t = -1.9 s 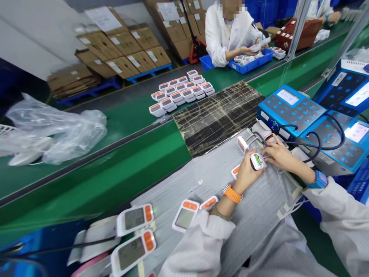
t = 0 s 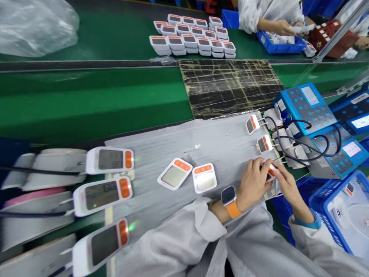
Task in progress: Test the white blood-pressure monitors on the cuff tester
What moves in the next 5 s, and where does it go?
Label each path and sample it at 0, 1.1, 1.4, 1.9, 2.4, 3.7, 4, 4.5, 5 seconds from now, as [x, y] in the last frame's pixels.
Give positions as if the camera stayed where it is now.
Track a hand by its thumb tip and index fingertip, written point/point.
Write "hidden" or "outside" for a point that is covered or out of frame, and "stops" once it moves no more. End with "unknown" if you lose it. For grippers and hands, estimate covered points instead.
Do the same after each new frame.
left hand: [272, 182]/[273, 161] [274, 175]/[268, 161] [275, 176]/[269, 161] [276, 177]/[269, 161] [279, 175]/[278, 160] [281, 218]/[280, 215] [225, 236]/[223, 213] [82, 178]/[101, 167] [69, 185]/[83, 167]
right hand: [277, 168]/[270, 163] [277, 159]/[273, 165] [275, 159]/[274, 163] [278, 165]/[274, 170] [281, 166]/[278, 173] unknown

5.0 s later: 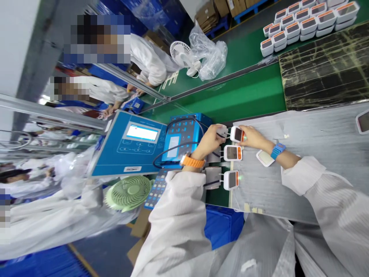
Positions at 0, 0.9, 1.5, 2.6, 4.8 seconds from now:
white blood-pressure monitor: [237, 135] [232, 154] [255, 141] [269, 129] hidden
white blood-pressure monitor: [233, 153] [229, 157] [253, 147] [267, 135] hidden
left hand: [223, 140]/[227, 132] [224, 152]/[226, 153] [260, 155]/[255, 132] [271, 142]/[268, 121] [224, 181]/[231, 172]
right hand: [239, 145]/[237, 129] [236, 161]/[233, 149] [259, 153]/[255, 134] [274, 145]/[267, 115] [246, 182]/[236, 167]

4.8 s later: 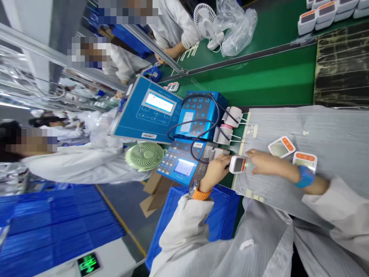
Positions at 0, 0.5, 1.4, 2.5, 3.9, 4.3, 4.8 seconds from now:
white blood-pressure monitor: [281, 147] [279, 145] [250, 118] [249, 120] [249, 120] [250, 121] [251, 123]
left hand: [230, 165]/[238, 158] [222, 163]/[231, 151] [246, 118]/[246, 118] [246, 117]/[245, 119] [246, 122]/[246, 123] [246, 131]/[250, 109] [237, 131]/[240, 119]
right hand: [252, 170]/[245, 154] [273, 155]/[274, 144] [252, 116]/[249, 117] [251, 117]/[248, 122] [250, 117]/[249, 117] [241, 130]/[247, 118] [308, 153]/[304, 155]

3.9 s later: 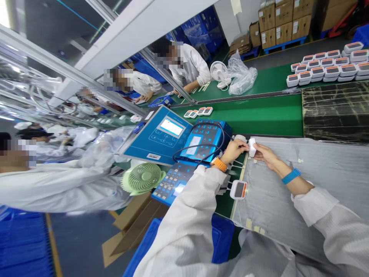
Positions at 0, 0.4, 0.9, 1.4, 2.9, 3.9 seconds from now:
white blood-pressure monitor: [305, 188] [305, 188] [305, 188] [290, 184] [249, 168] [245, 166]
left hand: [248, 148]/[249, 149] [248, 157]/[252, 137] [241, 156]/[244, 146] [238, 164]/[240, 165] [244, 168]/[243, 169] [243, 174]/[246, 156]
right hand: [252, 145]/[251, 144] [245, 155]/[250, 145] [305, 179]/[302, 181] [287, 193]/[284, 173] [249, 159]/[244, 164] [240, 169]/[246, 162]

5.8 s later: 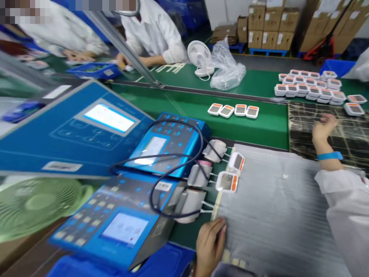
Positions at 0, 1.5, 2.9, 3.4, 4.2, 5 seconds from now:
white blood-pressure monitor: hidden [297, 200] [236, 208] [266, 191] [225, 214] [224, 211]
white blood-pressure monitor: hidden [234, 116] [268, 145] [299, 196] stops
white blood-pressure monitor: hidden [246, 118] [272, 140] [320, 208] stops
left hand: [221, 228]/[225, 223] [230, 187]/[221, 178] [223, 188]/[208, 179] [213, 201]/[202, 194] [214, 207]/[214, 208] [212, 209]/[216, 205]

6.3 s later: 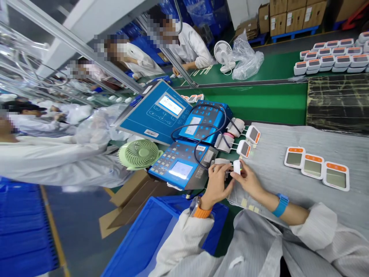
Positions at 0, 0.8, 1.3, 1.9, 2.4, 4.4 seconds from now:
left hand: [233, 177]/[234, 165] [232, 176]/[229, 160] [295, 228]/[291, 206] [368, 220]/[360, 228] outside [318, 124]/[317, 111]
right hand: [230, 174]/[237, 159] [245, 178]/[239, 163] [279, 179]/[272, 168] outside outside outside

